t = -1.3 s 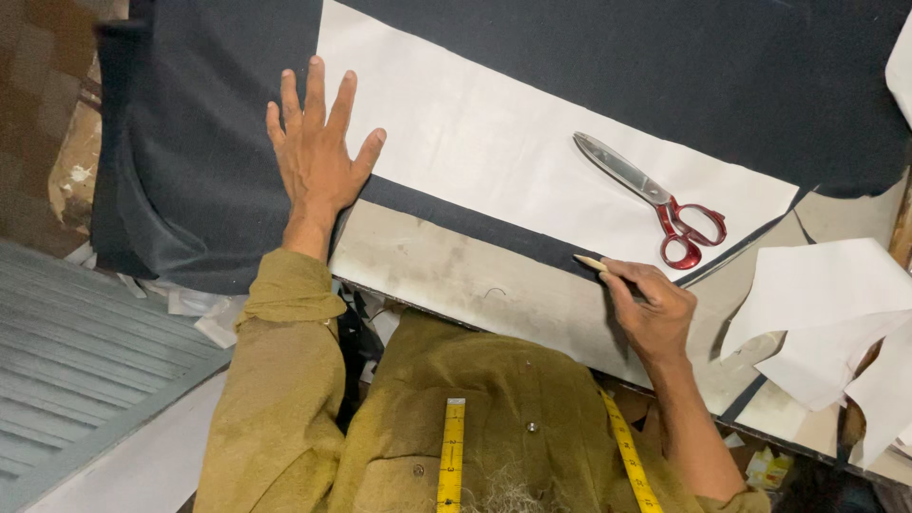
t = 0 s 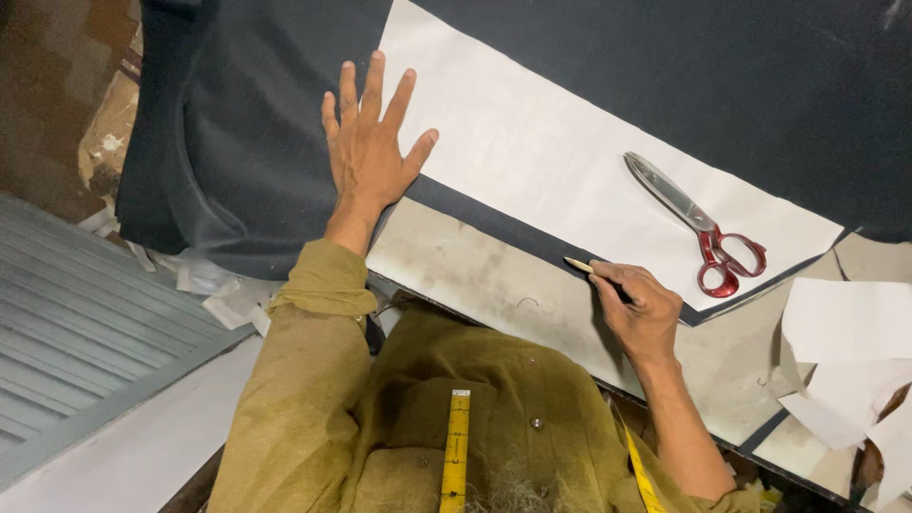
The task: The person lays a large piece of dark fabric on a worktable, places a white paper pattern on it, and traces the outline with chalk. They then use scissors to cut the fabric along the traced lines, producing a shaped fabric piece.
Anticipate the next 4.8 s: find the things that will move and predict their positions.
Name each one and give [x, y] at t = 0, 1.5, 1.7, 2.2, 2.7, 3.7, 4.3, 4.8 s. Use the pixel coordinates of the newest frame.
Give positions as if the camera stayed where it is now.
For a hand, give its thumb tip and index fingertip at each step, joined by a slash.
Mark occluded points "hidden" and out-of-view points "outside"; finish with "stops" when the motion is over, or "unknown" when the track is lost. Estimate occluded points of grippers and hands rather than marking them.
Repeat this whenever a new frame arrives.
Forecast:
yellow tailor's chalk: [579, 265] [537, 246] [525, 239] [493, 225] [468, 214] [407, 186] [472, 188] [462, 207]
left hand: [434, 134]/[411, 76] [383, 121]/[392, 81] [383, 120]/[392, 78] [383, 120]/[390, 75] [383, 118]/[389, 74] [376, 115]/[385, 80] stops
right hand: [595, 276]/[598, 263] [553, 257]/[557, 244] [540, 251]/[544, 240] [509, 236]/[511, 223] [483, 224]/[484, 211] [422, 197]/[425, 189] [483, 194]/[491, 181] [477, 216]/[480, 204]

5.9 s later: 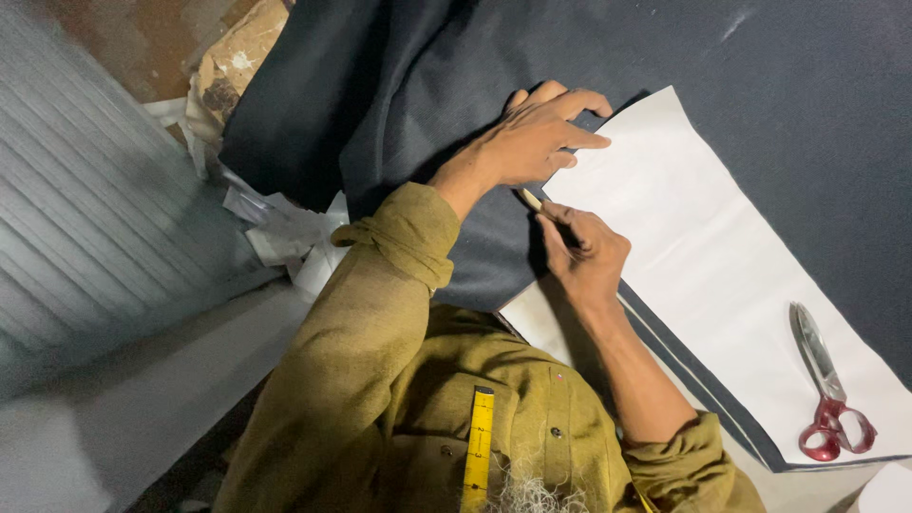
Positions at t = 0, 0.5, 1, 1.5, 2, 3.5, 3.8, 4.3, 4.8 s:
yellow tailor's chalk: [532, 200] [722, 181] [553, 183] [555, 176] [566, 165] [629, 107] [608, 121] [685, 70] [664, 80]
left hand: [571, 166]/[604, 152] [605, 170]/[601, 167] [632, 232]/[633, 194] [623, 242]/[623, 209] [619, 242]/[620, 206] [614, 245]/[664, 182] [605, 240]/[642, 187] [620, 247]/[670, 166] [614, 242]/[656, 159]
right hand: [545, 221]/[552, 210] [715, 191]/[729, 179] [585, 192]/[573, 172] [589, 184]/[585, 167] [615, 172]/[604, 160] [676, 118]/[659, 95] [660, 129]/[640, 116] [705, 93]/[714, 64] [683, 110]/[688, 92]

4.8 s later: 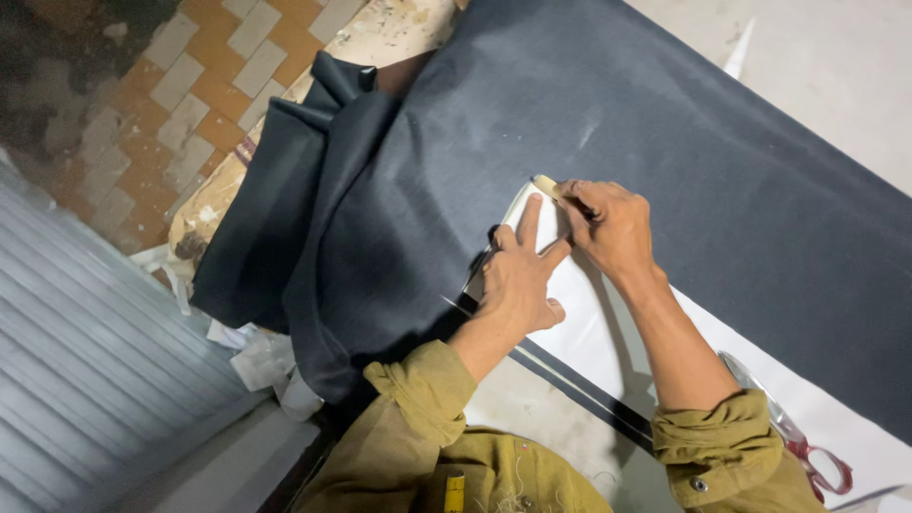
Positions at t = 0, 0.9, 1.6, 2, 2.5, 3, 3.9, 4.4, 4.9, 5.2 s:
yellow tailor's chalk: [546, 185] [651, 257] [748, 367] [786, 377] [702, 296] [823, 384] outside outside hidden hidden
red-handled scissors: [788, 432] [788, 432] [749, 373] [798, 424] [801, 433] [801, 433] [801, 433] [801, 433] [800, 436] [774, 416]
long white paper pattern: [641, 349] [641, 349] [641, 349] [641, 349] [641, 349] [641, 349] [641, 349] [641, 349] [641, 330] [722, 385]
left hand: [550, 310]/[565, 237] [555, 305]/[588, 230] [558, 299]/[576, 217] [660, 370]/[682, 321] [685, 387]/[705, 335] [680, 384]/[700, 334] [688, 385]/[702, 335] [676, 376]/[694, 325] [521, 279]/[483, 221] [567, 315]/[565, 298]
right hand: [566, 203]/[565, 190] [685, 283]/[681, 267] [757, 349]/[758, 341] [827, 417]/[841, 404] [754, 333]/[757, 323] [888, 422]/[891, 415] outside outside outside/[837, 505] [792, 491]/[801, 468]

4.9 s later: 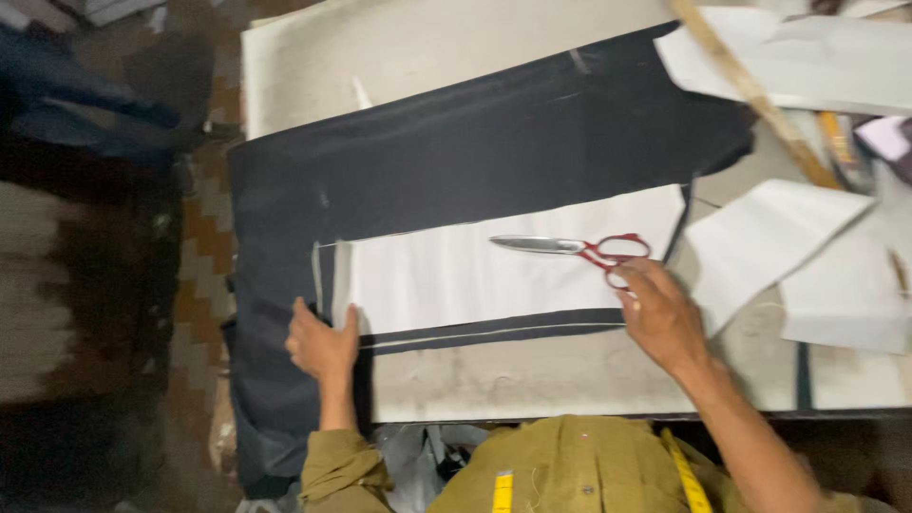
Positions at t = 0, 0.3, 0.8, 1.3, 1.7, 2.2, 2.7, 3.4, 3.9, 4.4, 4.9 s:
red-handled scissors: [581, 248] [586, 248] hidden hidden hidden [744, 270] [749, 264] stops
long white paper pattern: [499, 271] [528, 261] [558, 279] [580, 277] [572, 234] [475, 118] stops
left hand: [355, 309]/[300, 298] [369, 306]/[363, 298] [538, 368]/[547, 345] [506, 288]/[470, 266] [484, 244]/[482, 242] [422, 152]/[412, 152] [427, 181]/[395, 174] [510, 303]/[485, 264] stops
right hand: [621, 293]/[617, 269] [621, 284]/[617, 265] [640, 274]/[646, 254] [618, 261]/[625, 240] [656, 265]/[666, 245] [738, 319]/[763, 301] [786, 322]/[804, 307] [808, 324]/[835, 302] outside outside outside

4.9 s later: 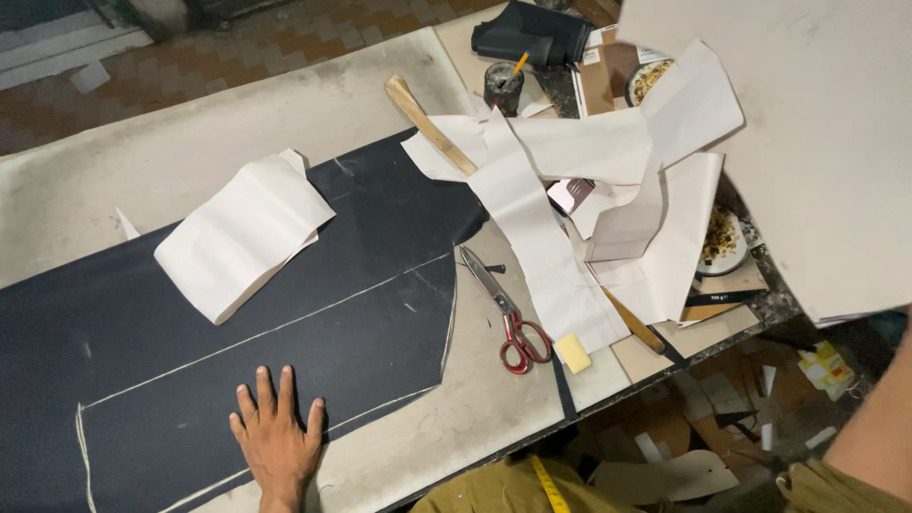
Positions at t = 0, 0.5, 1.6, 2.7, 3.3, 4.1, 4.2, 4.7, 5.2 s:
stack of grey cardboard templates: [829, 143] hidden [592, 175] stops
cardboard bodice template with armhole curve: hidden hidden [698, 121] hidden [323, 379] [310, 413] [306, 410] [309, 404] [329, 377]
left hand: [320, 401]/[284, 368] [321, 402]/[287, 369] [320, 394]/[285, 358] [326, 380]/[334, 360] outside/[103, 463] outside outside outside outside

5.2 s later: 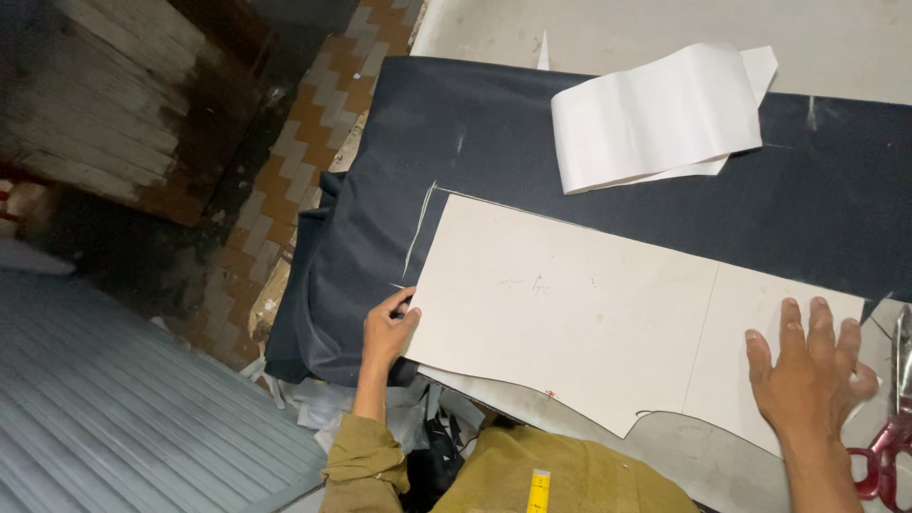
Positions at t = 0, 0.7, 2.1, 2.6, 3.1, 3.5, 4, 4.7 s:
yellow tailor's chalk: outside outside outside [504, 200] [632, 241] [592, 227] [502, 198] [838, 289]
cardboard bodice template with armhole curve: [620, 313] [597, 322] [611, 317] stops
left hand: [417, 312]/[412, 288] [537, 286]/[519, 239] [552, 290]/[543, 239] [555, 296]/[542, 259] [554, 295]/[545, 242] [553, 289]/[543, 239] [557, 289]/[544, 247] [552, 288]/[542, 238]
right hand: [755, 343]/[792, 312] [753, 332]/[795, 297] [890, 417]/outside [515, 209]/[507, 197] [648, 250]/[632, 239] [592, 232]/[592, 213] [514, 205]/[505, 189] [865, 305]/[845, 282]

